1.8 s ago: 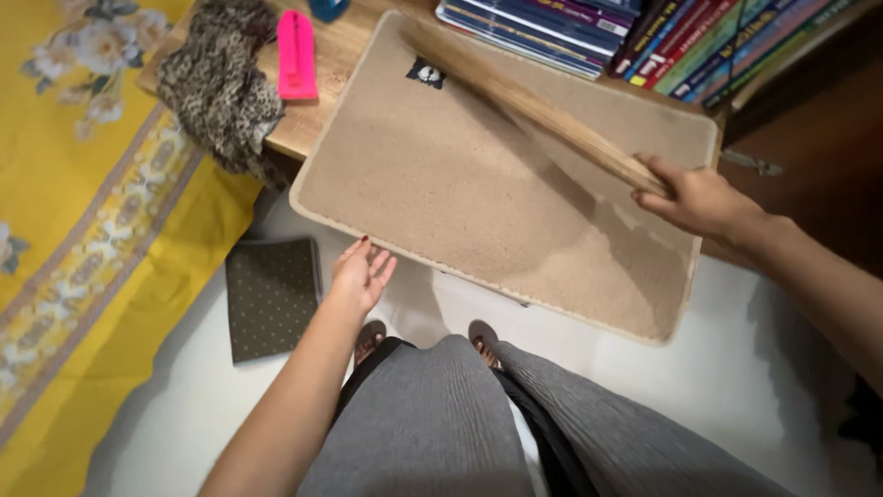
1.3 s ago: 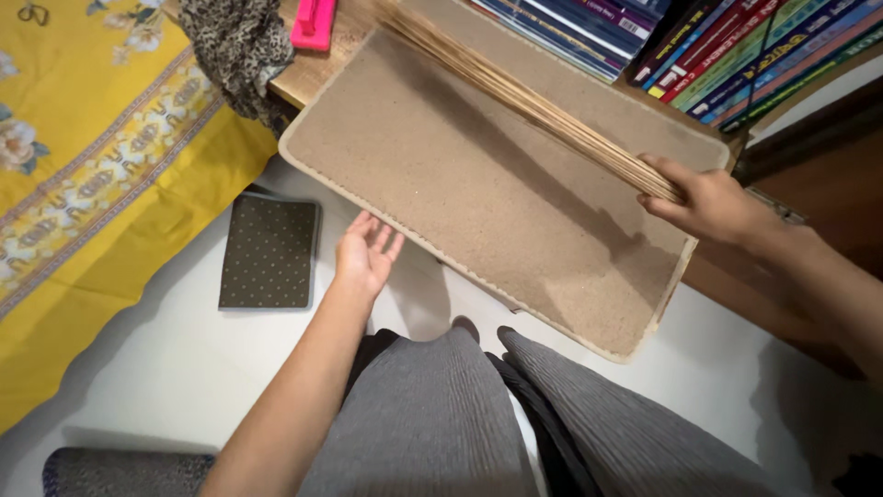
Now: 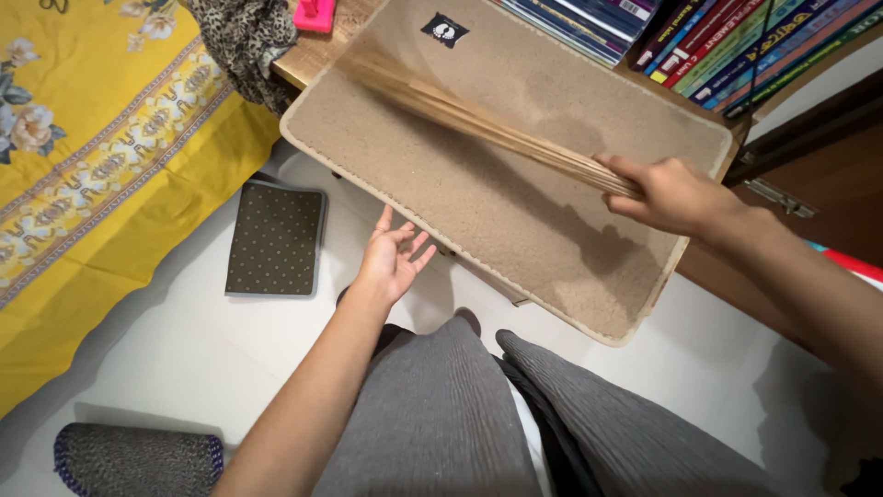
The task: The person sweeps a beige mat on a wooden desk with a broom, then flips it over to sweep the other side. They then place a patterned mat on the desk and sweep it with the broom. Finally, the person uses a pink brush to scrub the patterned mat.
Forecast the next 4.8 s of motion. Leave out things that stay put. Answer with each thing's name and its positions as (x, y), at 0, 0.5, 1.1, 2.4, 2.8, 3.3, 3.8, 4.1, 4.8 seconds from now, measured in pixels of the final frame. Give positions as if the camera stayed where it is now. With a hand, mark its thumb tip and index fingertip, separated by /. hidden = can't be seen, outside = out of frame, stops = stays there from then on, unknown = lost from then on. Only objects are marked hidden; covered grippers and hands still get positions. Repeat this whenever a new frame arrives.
stick broom with colorful handle: (566, 162) (583, 101) (581, 196) (684, 205) (708, 230) (753, 231) (760, 266) (772, 305) (842, 338)
beige mat with black label: (504, 163) (501, 151) (515, 141) (531, 162) (525, 153) (529, 147) (528, 148) (524, 154) (522, 153)
left hand: (409, 237)/(387, 206) (428, 244)/(415, 221) (455, 257)/(447, 232) (531, 298)/(491, 264) (539, 312)/(494, 278) (555, 319)/(514, 281) (570, 326)/(536, 282) (569, 321)/(539, 277) (556, 310)/(534, 273)
right hand: (608, 202)/(602, 162) (616, 162)/(630, 114) (635, 252)/(629, 197) (763, 261)/(744, 207) (790, 281)/(765, 225) (839, 288)/(814, 229) (864, 326)/(834, 266) (866, 368)/(836, 309) outside

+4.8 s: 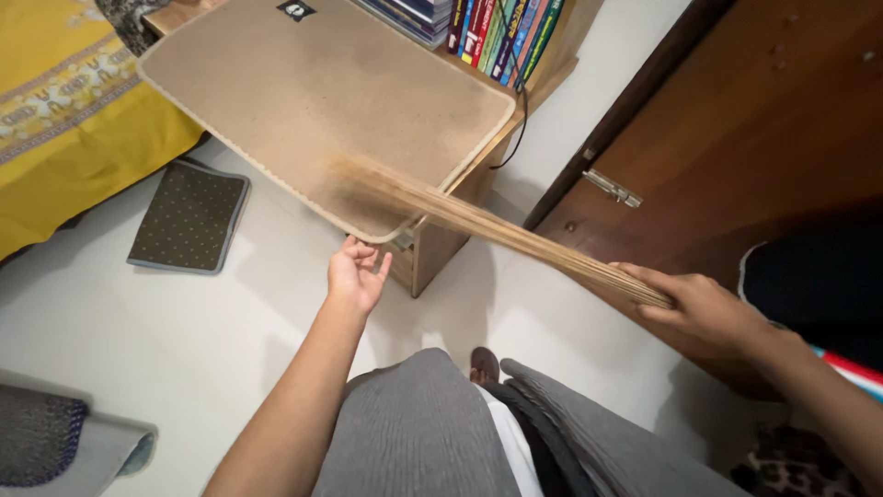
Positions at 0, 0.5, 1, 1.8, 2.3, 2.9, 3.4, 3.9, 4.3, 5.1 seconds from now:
stick broom with colorful handle: (573, 262) (593, 245) (594, 248) (587, 241) (535, 237) (558, 167) (512, 193) (487, 124) (478, 198) (447, 199)
beige mat with black label: (328, 108) (338, 104) (331, 103) (327, 104) (317, 100) (325, 111) (333, 106) (338, 132) (342, 124) (356, 121)
left hand: (368, 253)/(361, 226) (323, 248)/(354, 237) (354, 238)/(355, 234) (360, 247)/(357, 234) (356, 234)/(348, 230) (344, 240)/(334, 232) (344, 248)/(338, 238) (369, 259)/(330, 244) (375, 275)/(312, 248) (387, 276)/(333, 248)
right hand: (637, 311)/(620, 266) (651, 298)/(635, 249) (644, 292)/(629, 247) (623, 295)/(628, 254) (570, 283)/(566, 239) (586, 213)/(587, 180) (551, 224)/(539, 186) (517, 162)/(511, 128) (522, 217)/(499, 179) (491, 205)/(456, 174)

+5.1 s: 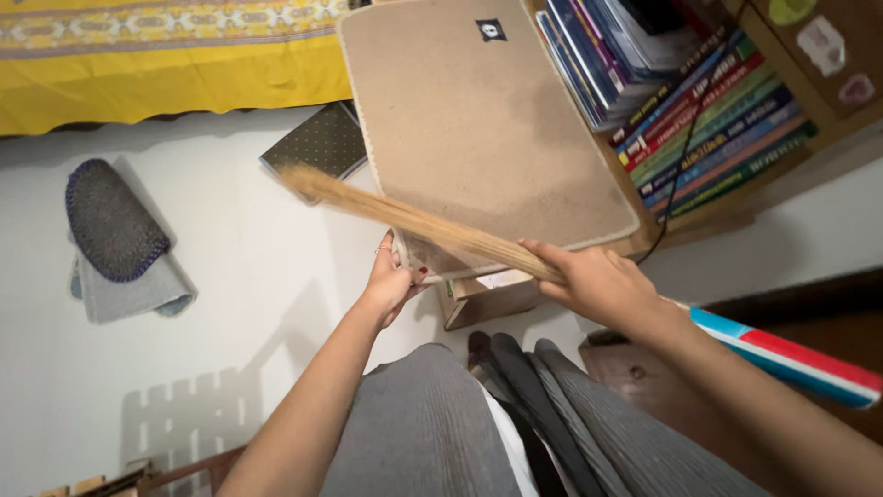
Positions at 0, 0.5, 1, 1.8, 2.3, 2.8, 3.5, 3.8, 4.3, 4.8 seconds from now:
stick broom with colorful handle: (508, 254) (522, 136) (506, 115) (594, 146) (570, 155) (538, 187) (561, 199) (552, 232) (555, 268) (598, 310)
left hand: (419, 278)/(395, 226) (413, 273)/(391, 216) (413, 271)/(394, 212) (410, 272)/(389, 214) (413, 271)/(391, 216) (416, 272)/(390, 217) (404, 247)/(402, 231) (408, 268)/(409, 248) (421, 279)/(405, 246) (426, 281)/(416, 263)
right hand: (541, 286)/(531, 238) (537, 172)/(544, 136) (521, 155)/(529, 116) (579, 169)/(585, 161) (577, 191)/(590, 159) (564, 221)/(568, 188) (576, 239)/(586, 205) (577, 275)/(575, 247) (581, 312)/(584, 268) (618, 366)/(626, 318)

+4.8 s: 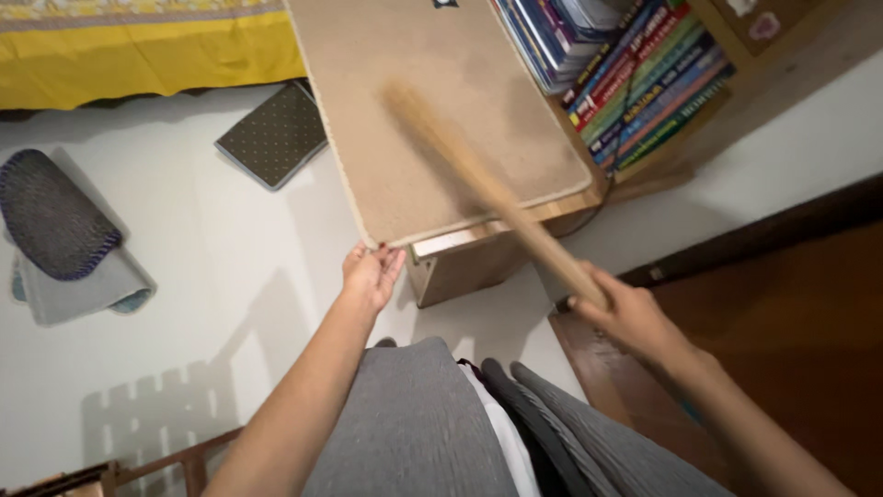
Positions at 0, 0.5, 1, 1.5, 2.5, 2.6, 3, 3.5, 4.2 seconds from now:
stick broom with colorful handle: (552, 255) (622, 323) (642, 314) (622, 333) (606, 324) (602, 330) (482, 275) (516, 254) (459, 214)
beige mat with black label: (430, 94) (450, 128) (438, 150) (447, 153) (412, 76) stops
left hand: (386, 249)/(375, 233) (377, 245)/(373, 223) (331, 240)/(359, 226) (332, 230)/(360, 220) (370, 191)/(372, 184) (383, 190)/(383, 184) (406, 198)/(407, 199) (337, 151)/(346, 147) (322, 64)/(336, 69)
right hand: (573, 305)/(578, 261) (645, 381)/(644, 330) (662, 372)/(663, 324) (651, 384)/(646, 334) (592, 369)/(622, 347) (580, 378)/(613, 360) (463, 315)/(503, 294) (484, 309)/(524, 294) (420, 250)/(461, 258)

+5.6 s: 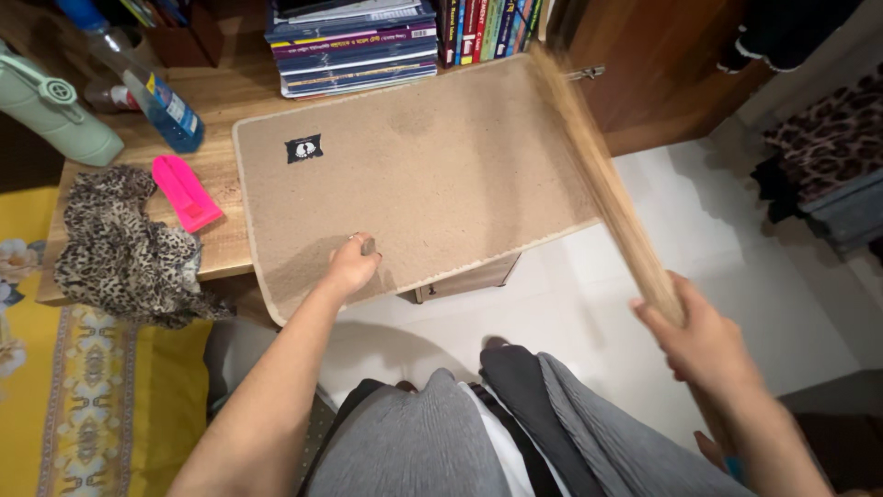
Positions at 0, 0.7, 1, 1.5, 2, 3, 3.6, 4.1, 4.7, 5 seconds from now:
stick broom with colorful handle: (642, 262) (605, 263) (683, 272) (591, 264) (397, 319) (371, 313) (379, 305) (417, 256) (453, 280) (493, 246)
left hand: (376, 259)/(369, 237) (364, 272)/(361, 242) (366, 272)/(361, 242) (292, 267)/(258, 254) (266, 269)/(262, 254) (278, 266)/(273, 245) stops
right hand: (631, 306)/(664, 280) (618, 305)/(642, 280) (673, 300)/(696, 290) (587, 299)/(611, 278) (399, 356)/(423, 317) (365, 346)/(403, 308) (366, 353)/(410, 314) (413, 292)/(444, 258) (440, 321)/(483, 291) (494, 282)/(531, 250)

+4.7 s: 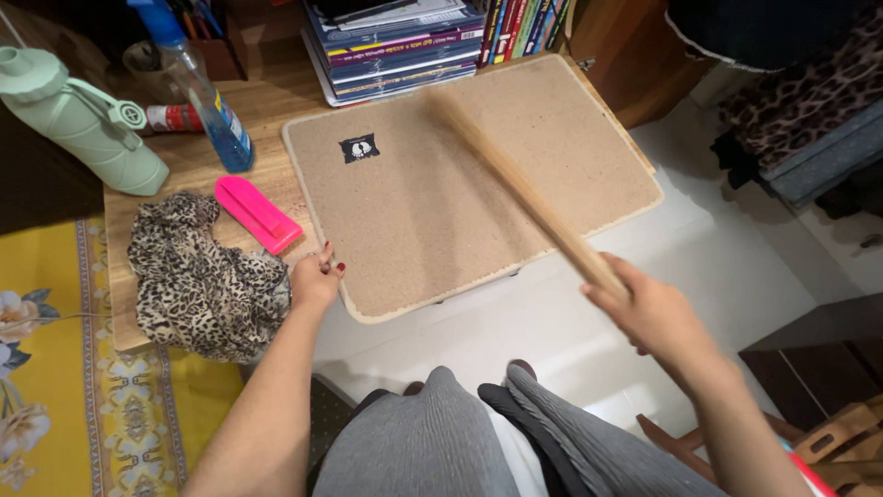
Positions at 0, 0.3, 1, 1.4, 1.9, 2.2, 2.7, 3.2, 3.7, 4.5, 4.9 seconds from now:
stick broom with colorful handle: (579, 254) (592, 221) (630, 239) (528, 310) (672, 281) (562, 307) (680, 301) (558, 353) (685, 346) (622, 419) (657, 398)
beige mat with black label: (465, 182) (462, 185) (461, 179) (459, 178) (457, 182) (458, 178) (456, 177) (467, 177) (450, 168) (455, 168) (461, 166)
left hand: (341, 270)/(330, 249) (339, 271)/(328, 248) (339, 267)/(327, 246) (338, 266)/(325, 243) (339, 266)/(327, 242) (338, 264)/(325, 241) (335, 266)/(323, 240) (364, 294)/(365, 295) (344, 286)/(351, 281) (323, 294)/(359, 283) (337, 288)/(366, 282)
right hand: (584, 291)/(603, 261) (605, 253)/(624, 221) (624, 278)/(650, 255) (542, 347)/(548, 309) (657, 304)/(684, 291) (579, 360)/(590, 322) (672, 342)/(705, 324) (590, 409)/(593, 360) (682, 388)/(700, 357) (649, 464)/(632, 403) (671, 439)/(672, 392)

